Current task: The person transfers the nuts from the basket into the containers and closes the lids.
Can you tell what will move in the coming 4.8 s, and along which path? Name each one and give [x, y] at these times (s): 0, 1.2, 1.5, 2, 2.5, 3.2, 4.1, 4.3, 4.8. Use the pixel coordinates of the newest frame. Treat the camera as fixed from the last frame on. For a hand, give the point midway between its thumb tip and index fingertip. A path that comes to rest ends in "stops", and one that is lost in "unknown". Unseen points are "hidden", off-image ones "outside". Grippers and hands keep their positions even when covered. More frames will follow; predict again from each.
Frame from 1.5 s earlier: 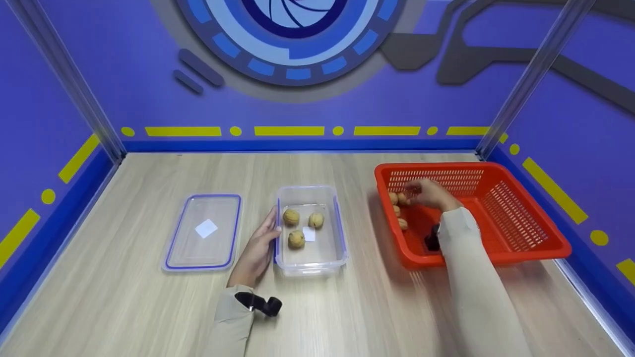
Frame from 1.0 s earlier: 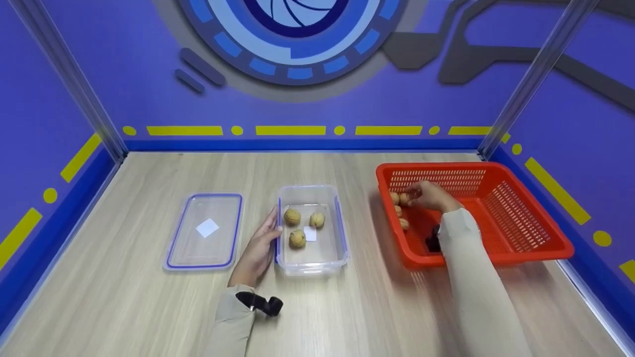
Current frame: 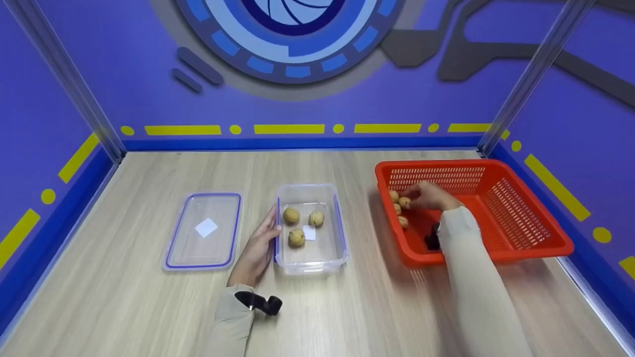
walnut: [405, 202] [413, 193] [415, 189] [410, 181] [397, 175] [372, 178] [332, 190] [324, 194] [308, 203]
right hand: [407, 206] [413, 197] [415, 192] [410, 183] [399, 178] [376, 179] [334, 191] [326, 194] [310, 204]

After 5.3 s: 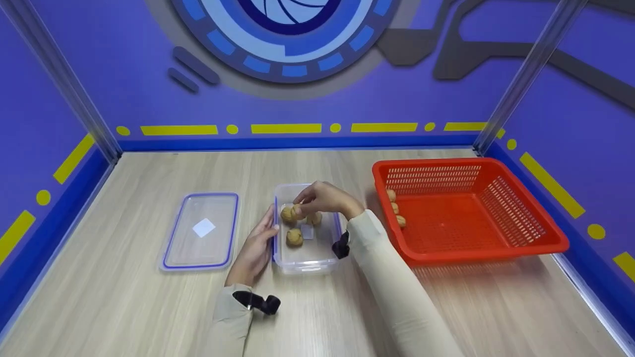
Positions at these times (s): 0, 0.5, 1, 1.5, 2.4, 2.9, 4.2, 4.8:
walnut: [298, 211] [295, 219] [295, 224] stops
right hand: [299, 212] [297, 219] [302, 223] [303, 223] [315, 197] [340, 176] [392, 183] [391, 194]

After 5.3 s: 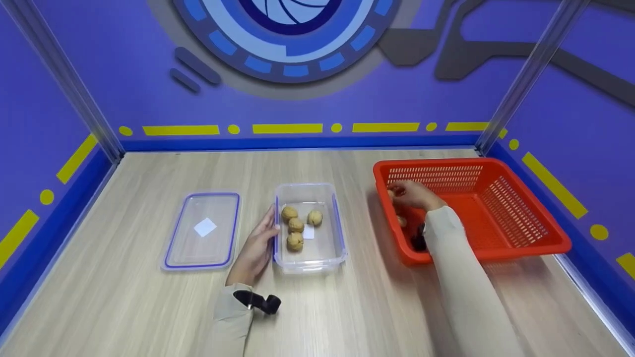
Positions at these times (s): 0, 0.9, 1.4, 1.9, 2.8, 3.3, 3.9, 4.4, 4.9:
walnut: [391, 194] [393, 198] [395, 192] [397, 185] [382, 175] [358, 180] [327, 195] [314, 207] [310, 218]
right hand: [391, 198] [393, 201] [396, 196] [399, 188] [383, 178] [360, 183] [330, 200] [317, 212] [314, 222]

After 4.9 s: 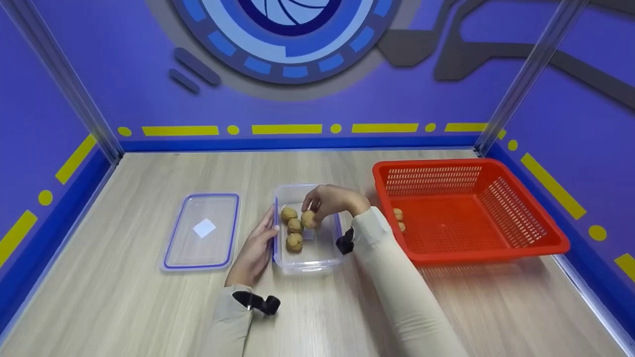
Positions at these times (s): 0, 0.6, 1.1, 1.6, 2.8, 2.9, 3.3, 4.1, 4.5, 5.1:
right hand: [313, 223] [314, 225] [312, 226] [311, 222] [341, 188] [347, 187] [372, 182] [397, 201] [397, 209] [396, 219]

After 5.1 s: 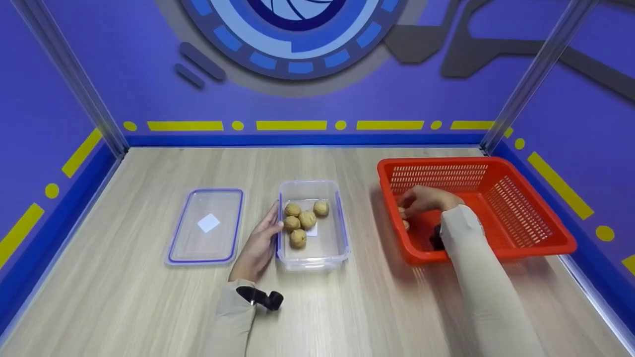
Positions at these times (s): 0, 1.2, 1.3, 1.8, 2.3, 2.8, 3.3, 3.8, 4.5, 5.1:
walnut: [402, 212] [407, 209] [407, 208] [411, 198] [402, 185] [382, 182] [352, 188] [327, 196] [310, 214] [310, 225]
right hand: [400, 217] [409, 212] [410, 211] [413, 202] [405, 190] [386, 186] [356, 192] [330, 201] [316, 218] [315, 227]

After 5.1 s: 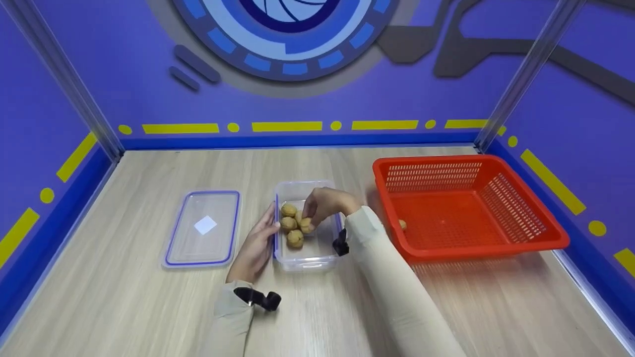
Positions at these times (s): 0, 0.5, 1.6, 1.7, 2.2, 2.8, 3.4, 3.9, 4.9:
right hand: [312, 227] [312, 226] [314, 213] [315, 210] [326, 198] [353, 185] [389, 187] [404, 203] [400, 224]

